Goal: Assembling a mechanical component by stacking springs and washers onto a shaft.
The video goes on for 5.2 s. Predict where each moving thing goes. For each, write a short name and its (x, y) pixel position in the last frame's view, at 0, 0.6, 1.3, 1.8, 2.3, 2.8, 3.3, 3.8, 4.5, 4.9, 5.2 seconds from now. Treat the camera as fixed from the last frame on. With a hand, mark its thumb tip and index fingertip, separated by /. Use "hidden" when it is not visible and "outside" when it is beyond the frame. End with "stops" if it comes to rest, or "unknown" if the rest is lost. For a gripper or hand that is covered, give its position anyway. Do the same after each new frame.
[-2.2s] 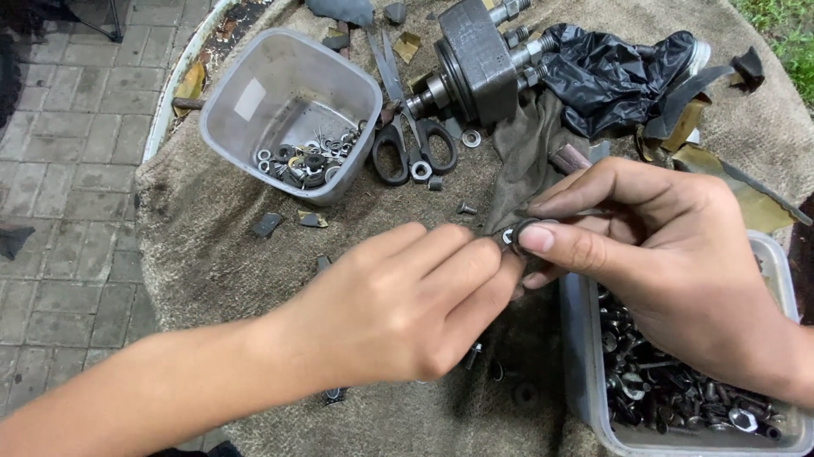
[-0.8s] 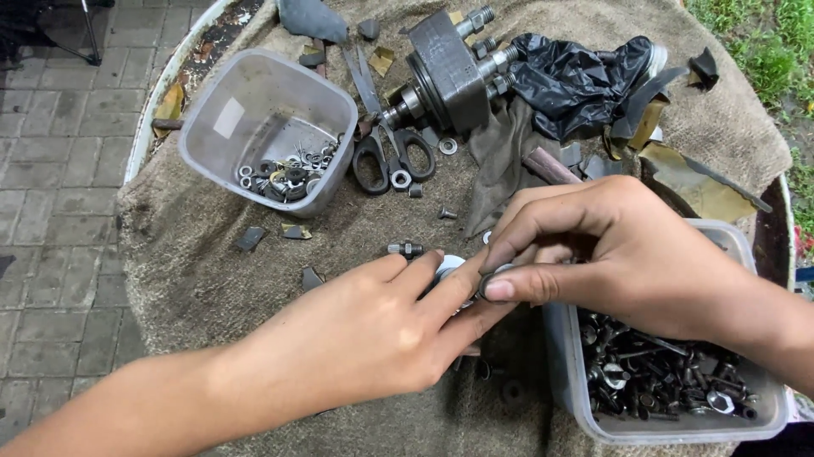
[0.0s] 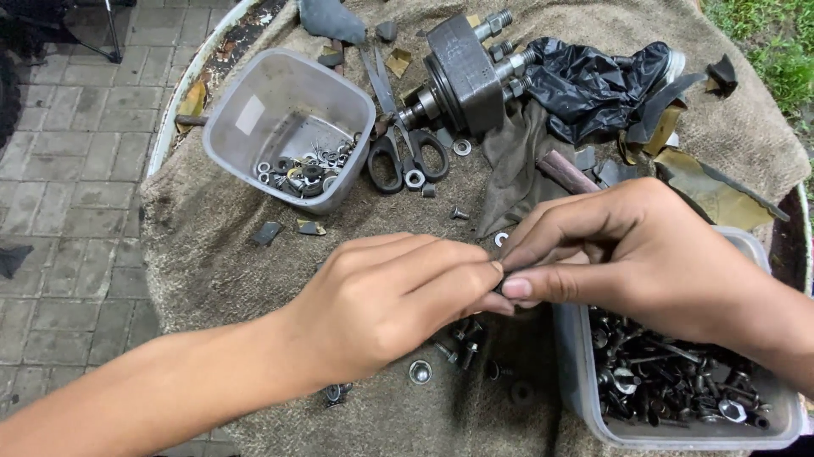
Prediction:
left hand: (502, 295)/(488, 277) (500, 301)/(490, 275) (491, 317)/(485, 286) (495, 314)/(492, 280) (493, 300)/(473, 284) (484, 311)/(483, 278) (484, 309)/(485, 269) (483, 308)/(484, 273) (483, 302)/(492, 265) (487, 297)/(490, 275) (487, 288)/(490, 276)
right hand: (511, 294)/(504, 287) (515, 278)/(502, 269) (523, 302)/(516, 287) (531, 304)/(511, 293) (522, 301)/(501, 279) (520, 297)/(499, 279) (516, 309)/(495, 268) (506, 303)/(491, 264) (512, 295)/(499, 261) (511, 302)/(506, 278) (514, 297)/(508, 279)

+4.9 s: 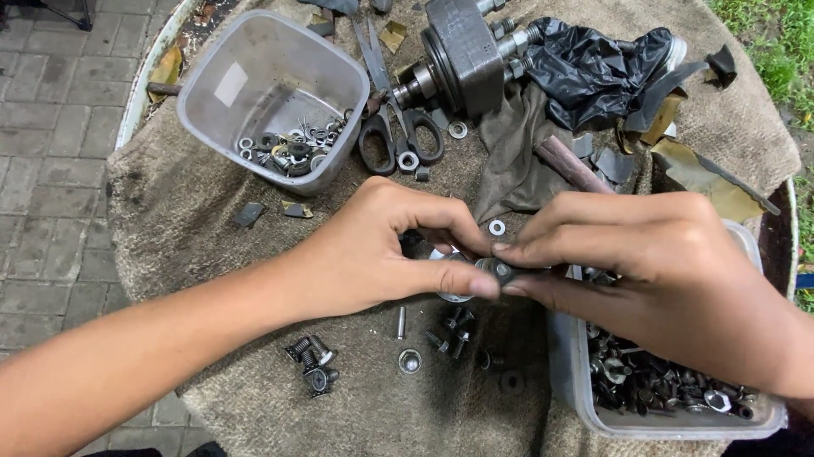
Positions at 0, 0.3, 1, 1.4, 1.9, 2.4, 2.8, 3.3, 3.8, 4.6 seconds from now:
bolt stacked with washers: (471, 269) (470, 267) (472, 269) (472, 266) (463, 266) (451, 265) (453, 250) (468, 266) (476, 241) (453, 277)
left hand: (492, 289)/(494, 265) (491, 280)/(493, 267) (492, 289)/(486, 273) (485, 277)/(512, 254) (479, 276)/(502, 256) (461, 288)/(493, 265) (470, 262)/(496, 255) (474, 271)/(496, 255) (488, 275)/(506, 243) (449, 311)/(490, 250)
right hand: (515, 295)/(511, 269) (518, 289)/(512, 270) (518, 298)/(499, 279) (520, 279)/(522, 264) (497, 307)/(485, 275) (494, 331)/(468, 292) (535, 349)/(479, 287) (485, 154)/(430, 115) (509, 268)/(490, 249) (570, 310)/(538, 317)

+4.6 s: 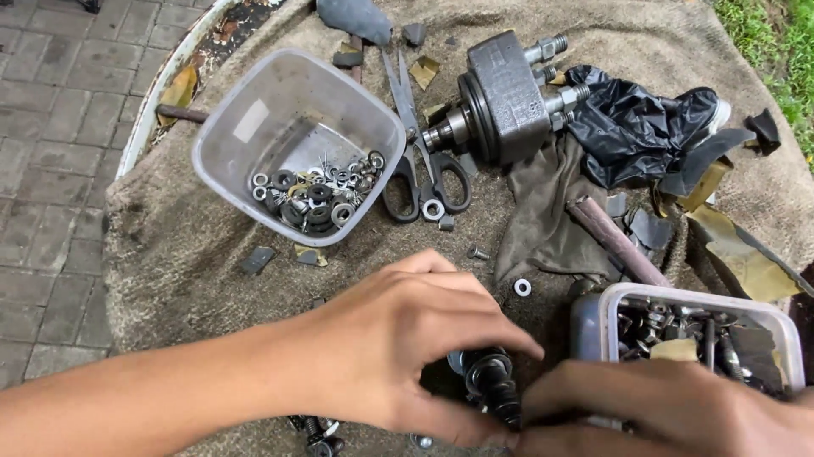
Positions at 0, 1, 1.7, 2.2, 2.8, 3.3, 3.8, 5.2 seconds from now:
bolt stacked with washers: (493, 383) (503, 368) (493, 364) (496, 360) (489, 344) (490, 349) (486, 352) (449, 327)
clear plastic tub of washers: (299, 147) (299, 147) (299, 147) (299, 147) (299, 147) (317, 136) (229, 94) (268, 148)
left hand: (493, 437)/(533, 348) (503, 398)/(531, 353) (518, 433)/(582, 315) (504, 388)/(576, 275) (422, 369)/(430, 171) (355, 214)/(305, 183) (299, 140)/(220, 87) (469, 395)/(480, 234)
right hand: (624, 433)/(580, 425) (586, 408)/(547, 401) (537, 427)/(534, 413) (535, 394)/(541, 359) (581, 389)/(531, 358) (566, 389)/(511, 355) (536, 403)/(495, 345) (480, 361)/(459, 287)

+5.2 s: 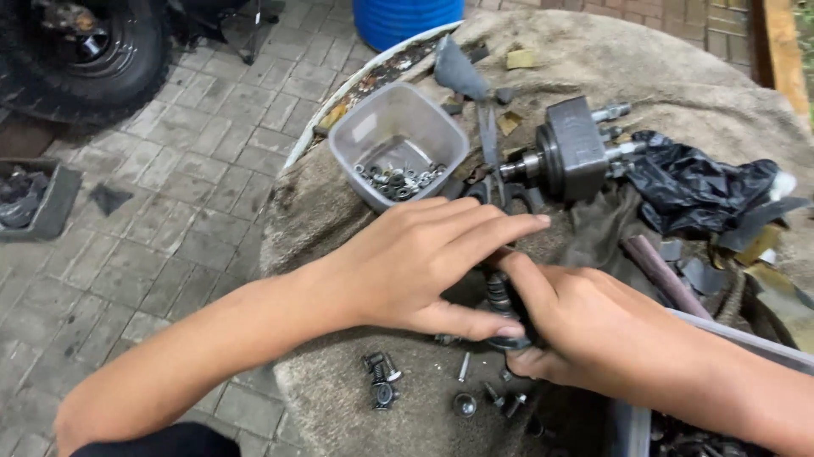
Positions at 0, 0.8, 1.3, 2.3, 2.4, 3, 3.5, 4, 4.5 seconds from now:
bolt stacked with washers: (502, 305) (744, 133) (714, 157) (682, 183) (664, 184) (690, 246) (706, 242) (692, 184) (710, 232)
left hand: (514, 333)/(537, 217) (651, 224)/(671, 228) (633, 208)/(654, 205) (608, 170)/(625, 186) (603, 159)/(601, 182) (608, 261)/(598, 259) (634, 270)/(633, 285) (618, 226)/(635, 234) (634, 292)/(664, 279)
right hand: (523, 360)/(514, 286) (680, 214)/outside (676, 239)/outside (748, 240)/outside (716, 252)/(794, 208) outside/(797, 257) outside/(790, 177) (703, 246)/outside (632, 285)/outside

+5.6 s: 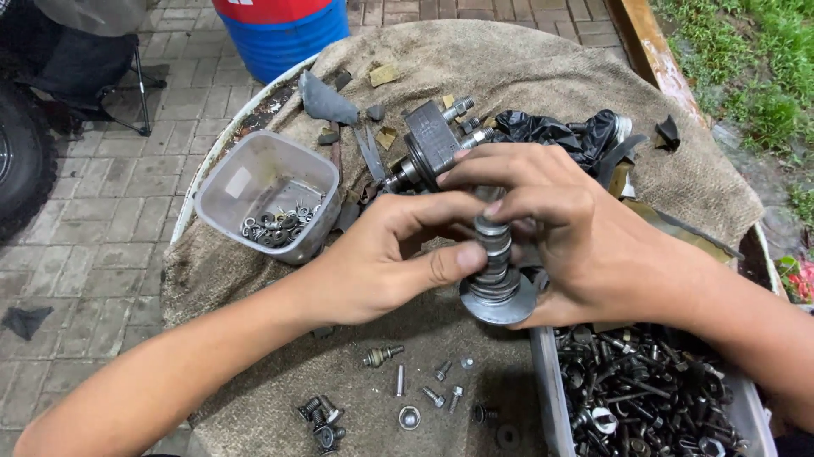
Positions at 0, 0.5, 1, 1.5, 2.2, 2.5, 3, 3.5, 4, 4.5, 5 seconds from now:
bolt stacked with washers: (495, 267) (495, 249) (493, 247) (487, 246) (509, 230) (503, 247) (500, 255) (495, 260) (495, 262) (500, 271) (512, 264)
left hand: (480, 260)/(511, 227) (374, 131)/(474, 200) (376, 140)/(530, 181) (353, 144)/(516, 166) (477, 230)/(492, 183) (498, 258)/(499, 231) (492, 242)/(496, 222) (484, 232)/(497, 208) (480, 230)/(473, 222) (480, 261)/(498, 232) (530, 344)/(546, 279)
right hand: (484, 317)/(502, 220) (477, 294)/(501, 199) (467, 288)/(490, 189) (472, 311)/(475, 187) (482, 284)/(523, 163) (482, 298)/(509, 190) (479, 300)/(502, 198) (482, 309)/(500, 207) (477, 306)/(483, 203) (477, 289)/(499, 231) (499, 332)/(541, 200)

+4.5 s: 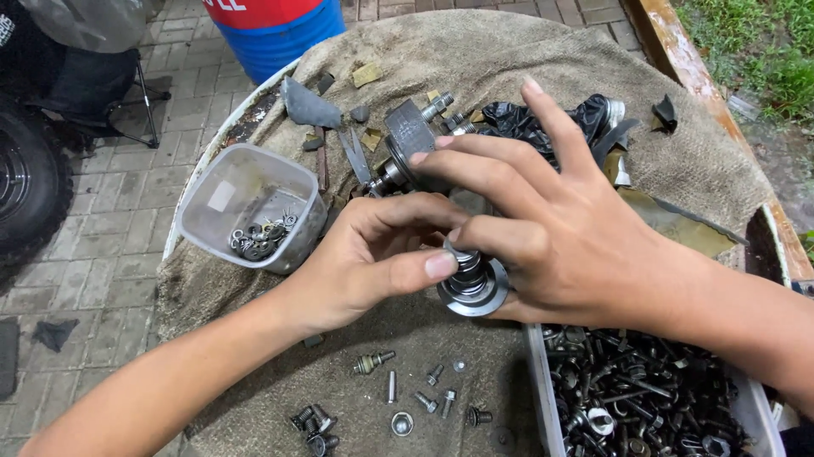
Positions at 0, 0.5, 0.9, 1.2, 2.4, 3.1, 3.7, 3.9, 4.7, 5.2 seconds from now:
bolt stacked with washers: (469, 273) (476, 267) (470, 261) (474, 264) (465, 293) (463, 295) (460, 287) (462, 290) (450, 273) (452, 275)
left hand: (448, 264)/(469, 231) (498, 350)/(518, 279) (490, 341)/(507, 244) (492, 347)/(502, 241) (514, 363)/(497, 287) (502, 355)/(489, 273) (500, 357)/(476, 295) (499, 366)/(482, 283) (485, 344)/(487, 273) (485, 348)/(483, 271)
right hand: (444, 294)/(467, 232) (467, 338)/(494, 201) (465, 334)/(483, 188) (473, 343)/(485, 191) (465, 347)/(470, 235) (483, 372)/(466, 254) (468, 340)/(463, 236) (466, 349)/(457, 234) (477, 339)/(471, 254) (477, 348)/(480, 260)

